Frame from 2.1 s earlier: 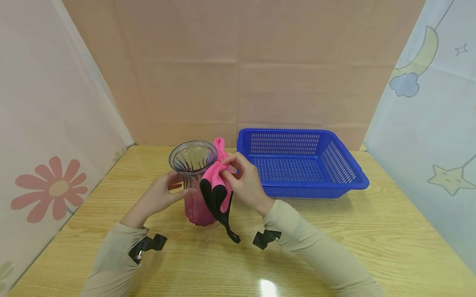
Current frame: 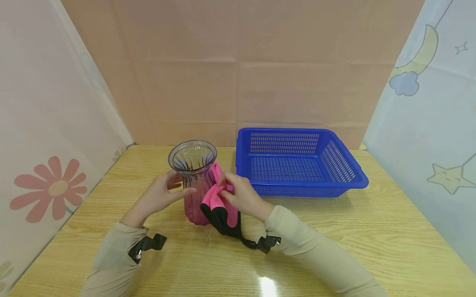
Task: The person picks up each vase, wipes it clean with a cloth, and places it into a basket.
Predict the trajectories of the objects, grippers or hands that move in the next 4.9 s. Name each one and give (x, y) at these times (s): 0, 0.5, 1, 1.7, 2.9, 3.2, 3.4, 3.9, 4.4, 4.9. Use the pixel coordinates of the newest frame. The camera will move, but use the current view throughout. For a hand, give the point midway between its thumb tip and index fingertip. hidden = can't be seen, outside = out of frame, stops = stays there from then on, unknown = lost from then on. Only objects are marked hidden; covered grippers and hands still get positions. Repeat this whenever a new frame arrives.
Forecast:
pink cloth with black trim: (220, 202) (224, 207) (224, 208) (216, 194) (217, 182) (216, 184) (215, 186) (215, 192) (218, 197) (221, 202)
right hand: (222, 192) (223, 195) (224, 195) (218, 182) (223, 168) (221, 173) (219, 175) (217, 181) (220, 186) (222, 191)

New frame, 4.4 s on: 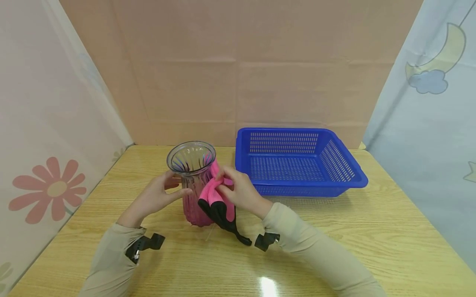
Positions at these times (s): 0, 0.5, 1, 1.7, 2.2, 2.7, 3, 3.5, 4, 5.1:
pink cloth with black trim: (217, 197) (220, 202) (222, 205) (222, 205) (218, 199) (216, 194) (215, 192) (217, 181) (216, 181) (215, 192)
right hand: (219, 186) (222, 191) (224, 194) (223, 193) (221, 188) (219, 182) (218, 178) (224, 168) (223, 168) (217, 181)

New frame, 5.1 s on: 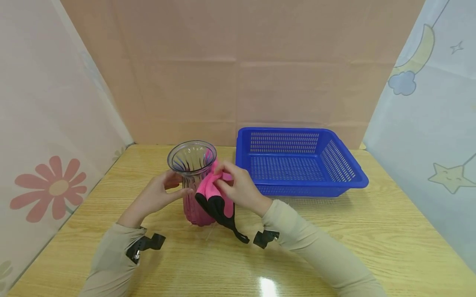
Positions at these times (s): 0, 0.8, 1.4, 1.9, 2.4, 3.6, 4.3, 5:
pink cloth with black trim: (215, 192) (217, 198) (221, 202) (222, 205) (224, 206) (216, 192) (217, 182) (219, 176)
right hand: (217, 181) (221, 187) (223, 190) (223, 192) (225, 194) (220, 179) (223, 168) (226, 164)

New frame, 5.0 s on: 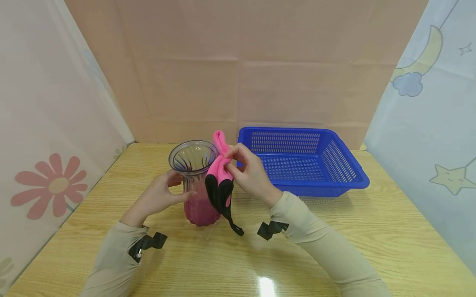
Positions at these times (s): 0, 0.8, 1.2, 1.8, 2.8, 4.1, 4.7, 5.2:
pink cloth with black trim: (220, 175) (217, 184) (216, 187) (216, 192) (221, 201) (219, 199) (216, 186) (218, 179)
right hand: (228, 163) (221, 171) (219, 175) (217, 181) (223, 190) (222, 186) (220, 174) (225, 166)

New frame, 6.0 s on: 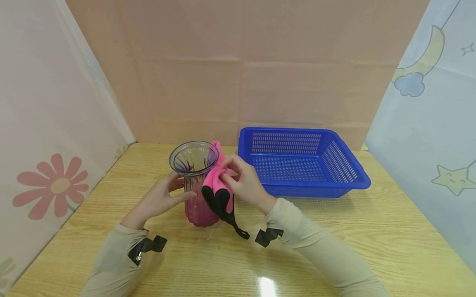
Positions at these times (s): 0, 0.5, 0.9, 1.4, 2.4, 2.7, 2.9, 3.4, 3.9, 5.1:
pink cloth with black trim: (218, 186) (220, 196) (224, 204) (226, 206) (221, 184) (227, 189) (233, 192) (249, 199) (269, 208) (291, 224)
right hand: (223, 173) (222, 184) (225, 192) (226, 193) (228, 172) (237, 179) (244, 184) (262, 195) (283, 205) (280, 207)

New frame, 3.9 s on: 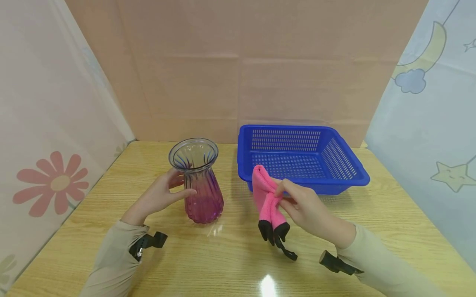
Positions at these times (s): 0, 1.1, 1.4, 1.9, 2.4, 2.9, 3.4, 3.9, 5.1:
pink cloth with black trim: (269, 205) (290, 221) (284, 223) (280, 224) stops
right hand: (283, 202) (280, 204) (278, 206) (274, 218) (269, 221) (275, 206) (300, 185) (311, 184) (313, 184)

